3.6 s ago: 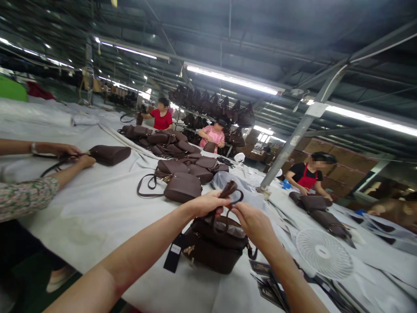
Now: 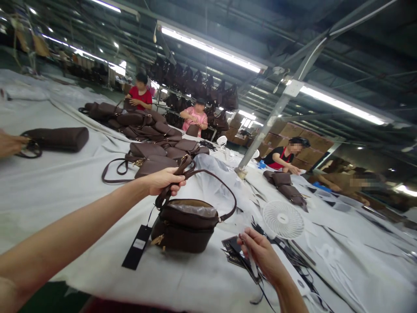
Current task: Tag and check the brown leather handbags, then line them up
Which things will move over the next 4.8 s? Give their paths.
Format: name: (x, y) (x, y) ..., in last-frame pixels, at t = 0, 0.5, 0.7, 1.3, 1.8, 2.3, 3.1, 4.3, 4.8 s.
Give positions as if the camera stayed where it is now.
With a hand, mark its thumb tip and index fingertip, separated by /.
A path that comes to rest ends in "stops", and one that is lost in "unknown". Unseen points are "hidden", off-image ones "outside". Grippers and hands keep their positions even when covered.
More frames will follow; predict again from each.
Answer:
brown leather handbag with black tag: (185, 228) (176, 236) (170, 240) (170, 234) (172, 235) (175, 231) (182, 229) stops
white paper strip: (253, 263) (203, 204) (190, 227) (187, 217) (195, 181) (185, 207) (198, 194) (203, 194) (201, 196)
left hand: (190, 180)/(184, 177) (195, 194)/(194, 192) (190, 199)/(195, 194) (192, 197)/(197, 190) (198, 200)/(195, 167) (197, 182)/(203, 185) (198, 188)/(197, 197) (199, 195)/(205, 191) (195, 197)/(203, 187)
right hand: (241, 232)/(241, 240) (202, 208)/(204, 216) (186, 197)/(188, 198) (194, 186)/(193, 197) (202, 182)/(200, 191) (196, 179)/(197, 182) (193, 204)/(196, 191) (200, 192)/(202, 200) (198, 192)/(201, 201)

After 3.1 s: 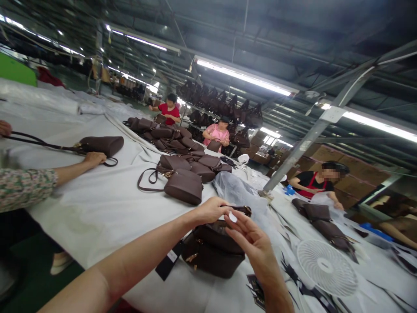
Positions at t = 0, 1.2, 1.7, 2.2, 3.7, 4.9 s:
brown leather handbag with black tag: (214, 250) (218, 252) (218, 252) (217, 253) (219, 248) (228, 243)
white paper strip: (233, 217) (237, 218) (235, 219) (234, 218) (239, 215) (238, 204)
left hand: (231, 210)/(230, 219) (232, 218)/(238, 214) (229, 219)/(237, 210) (230, 215)/(236, 217) (235, 220)/(250, 220) (229, 239)/(231, 236)
right hand: (232, 228)/(232, 213) (236, 215)/(236, 224) (235, 216)/(236, 225) (235, 214)/(234, 224) (242, 183)/(247, 177) (232, 209)/(241, 214)

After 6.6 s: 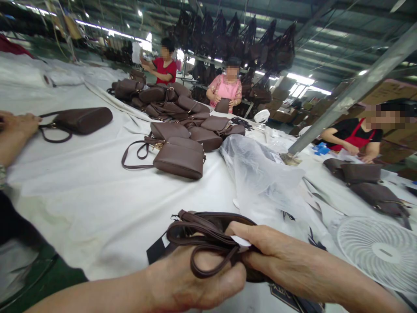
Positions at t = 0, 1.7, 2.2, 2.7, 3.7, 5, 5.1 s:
brown leather handbag with black tag: (218, 243) (216, 236) (209, 235) (223, 231) (218, 244) (222, 246) (224, 252)
left hand: (235, 274)/(228, 282) (229, 268)/(221, 272) (224, 274)/(216, 276) (207, 250)/(199, 235) (238, 250)/(242, 249) (213, 197)/(223, 200) (214, 195)/(224, 198)
right hand: (245, 261)/(229, 260) (218, 247)/(216, 246) unknown

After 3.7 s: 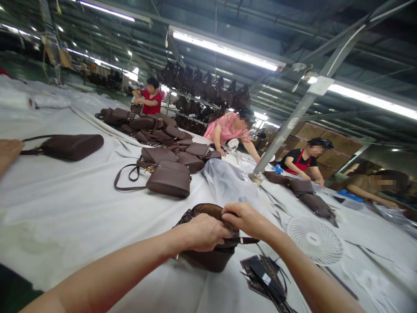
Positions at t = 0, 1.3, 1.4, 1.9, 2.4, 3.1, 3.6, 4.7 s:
brown leather handbag with black tag: (208, 242) (211, 243) (213, 247) (214, 255) (221, 267) (217, 263) (219, 266) (226, 278)
left hand: (222, 244)/(225, 244) (203, 207)/(210, 208) (204, 205)/(211, 206) (207, 201)/(214, 204) (232, 237)/(237, 240) (237, 262)/(246, 255) (245, 266)/(251, 273) (237, 246)/(232, 245)
right hand: (225, 215)/(224, 222) (238, 226)/(233, 224) (237, 227)/(233, 228) (240, 238)/(237, 233) (254, 255)/(247, 253) (250, 266)/(252, 254) (227, 275)/(237, 245) (253, 281)/(253, 263)

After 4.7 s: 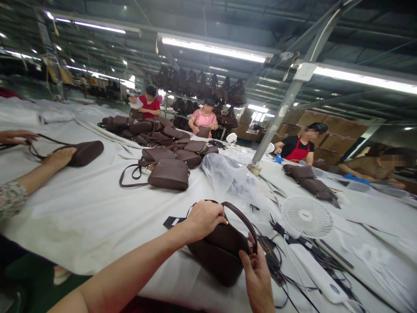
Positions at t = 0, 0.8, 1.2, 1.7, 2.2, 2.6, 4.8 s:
brown leather handbag with black tag: (218, 248) (213, 245) (218, 252) (213, 240) (202, 225) (200, 227) (213, 222)
left hand: (225, 220)/(222, 220) (226, 216)/(222, 216) (215, 215)/(209, 217) (204, 216)/(201, 220) (200, 237)/(195, 208) (200, 239)/(200, 212) (212, 229)/(214, 218)
right hand: (241, 249)/(244, 236) (227, 225)/(229, 232) (243, 239)/(245, 246) (230, 212)/(229, 218) (217, 203)/(215, 201) (207, 210)/(205, 205) (224, 221)/(224, 218)

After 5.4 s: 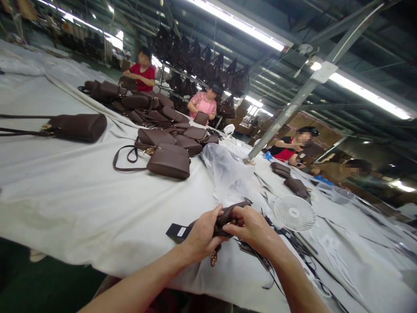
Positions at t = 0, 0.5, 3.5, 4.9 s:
left hand: (224, 237)/(222, 207) (223, 236)/(222, 206) (152, 180)/(154, 181) (205, 223)/(207, 199)
right hand: (228, 224)/(227, 223) (236, 221)/(230, 224) unknown

